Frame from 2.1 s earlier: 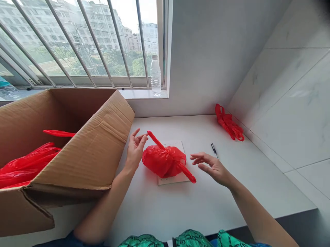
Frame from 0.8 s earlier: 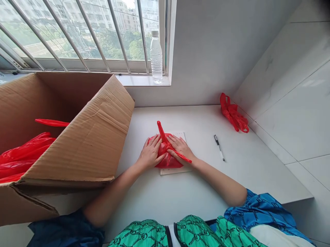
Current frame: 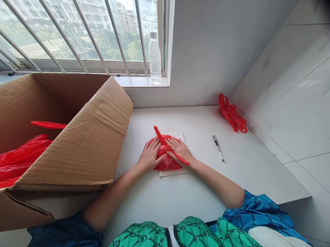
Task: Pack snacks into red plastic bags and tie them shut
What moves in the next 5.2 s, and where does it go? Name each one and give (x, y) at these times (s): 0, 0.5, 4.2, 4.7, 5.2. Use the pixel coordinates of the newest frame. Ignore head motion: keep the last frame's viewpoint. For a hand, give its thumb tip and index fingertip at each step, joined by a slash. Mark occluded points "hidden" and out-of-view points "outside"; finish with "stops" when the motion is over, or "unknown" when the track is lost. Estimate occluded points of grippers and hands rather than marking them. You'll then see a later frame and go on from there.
red plastic bag: (166, 154) (166, 154) (56, 135) stops
red plastic bag: (237, 121) (237, 121) (237, 121) (231, 109) (232, 113)

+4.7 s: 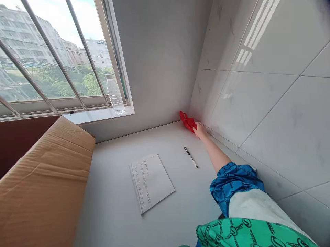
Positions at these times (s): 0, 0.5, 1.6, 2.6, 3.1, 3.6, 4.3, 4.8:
red plastic bag: (191, 125) (191, 128) (147, 175) (144, 180) (150, 185) (150, 180) (151, 180) (146, 183)
bunch of small snack packets: hidden hidden hidden hidden (152, 183) (152, 183) (152, 174) (149, 169)
right hand: (193, 126)/(193, 125) (193, 124)/(191, 123) (163, 170)/(160, 170) (165, 164)/(167, 158) (178, 161)/(180, 154) unknown

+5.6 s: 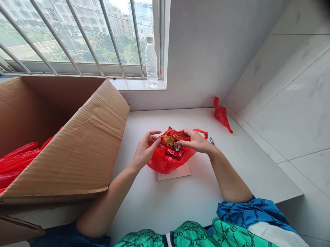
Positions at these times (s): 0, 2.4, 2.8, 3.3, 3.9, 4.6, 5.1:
red plastic bag: (169, 159) (175, 145) (175, 151) (175, 149) (175, 150) (174, 152) (175, 155)
bunch of small snack packets: (173, 142) (173, 149) (174, 154) (168, 155) (169, 156) (170, 154) (172, 150)
left hand: (161, 139)/(161, 133) (169, 163)/(170, 157) (171, 176)/(167, 180) (168, 178)/(166, 177) (166, 174)/(162, 175) (164, 164)/(164, 152) (163, 152)/(166, 150)
right hand: (178, 143)/(175, 137) (182, 152)/(179, 151) (182, 158)/(180, 153) (174, 155)/(173, 152) (176, 152)/(175, 151) (178, 159)/(176, 158) (180, 152)/(178, 151)

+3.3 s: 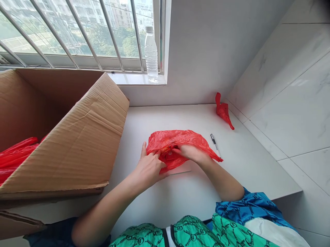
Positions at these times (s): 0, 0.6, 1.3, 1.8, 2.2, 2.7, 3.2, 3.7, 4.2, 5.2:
red plastic bag: (175, 145) (175, 146) (174, 148) (175, 151) (175, 148) (177, 148) (169, 137) (166, 148) (166, 148) (162, 156)
left hand: (168, 173)/(166, 172) (166, 170)/(161, 171) (163, 160)/(164, 148) (163, 148)/(166, 146) (163, 172)/(167, 160) (160, 169)/(165, 160) unknown
right hand: (174, 151)/(172, 148) (176, 148)/(175, 147) (177, 155)/(176, 154) (180, 148)/(178, 147) (209, 164)/(216, 159) (217, 146)/(220, 148) (214, 88)/(200, 81) (169, 111)/(161, 114) (170, 126)/(169, 124) (193, 149)/(187, 143)

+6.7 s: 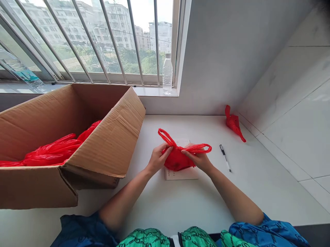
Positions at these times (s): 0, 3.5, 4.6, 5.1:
red plastic bag: (178, 158) (82, 126) stops
red plastic bag: (233, 123) (193, 130) (181, 149) (182, 143)
right hand: (183, 152)/(182, 154) (210, 123)/(209, 125) (200, 148)/(197, 147) (202, 142)/(203, 146)

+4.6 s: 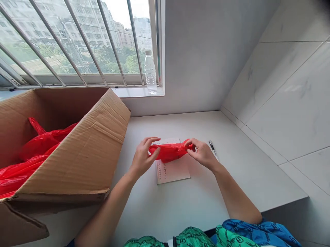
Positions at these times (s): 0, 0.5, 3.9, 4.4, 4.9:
red plastic bag: (170, 152) (171, 146) (177, 160) stops
bunch of small snack packets: hidden hidden (180, 165) (178, 159) (173, 157)
left hand: (159, 148)/(161, 141) (151, 138)/(152, 139) (171, 165)/(166, 161) (167, 154)/(171, 153) (171, 154)/(171, 150)
right hand: (188, 149)/(186, 147) (190, 142)/(192, 146) (188, 167)/(182, 164) (183, 159)/(180, 155) (174, 150)/(174, 156)

